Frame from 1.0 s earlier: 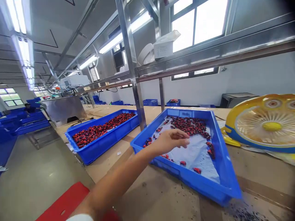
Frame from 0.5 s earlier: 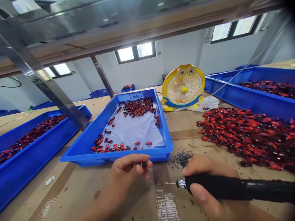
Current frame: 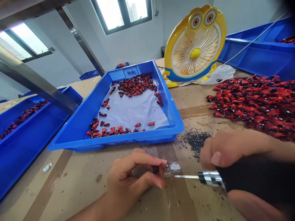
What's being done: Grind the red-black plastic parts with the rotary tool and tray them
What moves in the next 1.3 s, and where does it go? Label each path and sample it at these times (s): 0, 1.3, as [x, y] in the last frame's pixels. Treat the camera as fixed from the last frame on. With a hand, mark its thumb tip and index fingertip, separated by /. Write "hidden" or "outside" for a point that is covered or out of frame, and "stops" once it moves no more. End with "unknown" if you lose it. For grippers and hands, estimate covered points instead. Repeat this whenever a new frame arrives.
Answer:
black rotary tool: [249, 179] [230, 204]
small red-black plastic part: [155, 169] [165, 184]
left hand: [165, 178]/[160, 165] [180, 200]/[171, 178]
right hand: [234, 196]/[222, 167] [183, 220]/[197, 193]

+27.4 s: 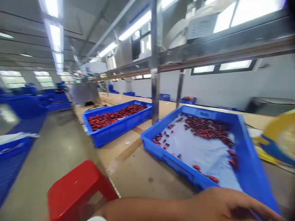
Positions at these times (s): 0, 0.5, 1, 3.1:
small red-black plastic part: hidden [254, 214] [256, 219] outside
left hand: outside outside/[284, 218] outside/[259, 213] outside

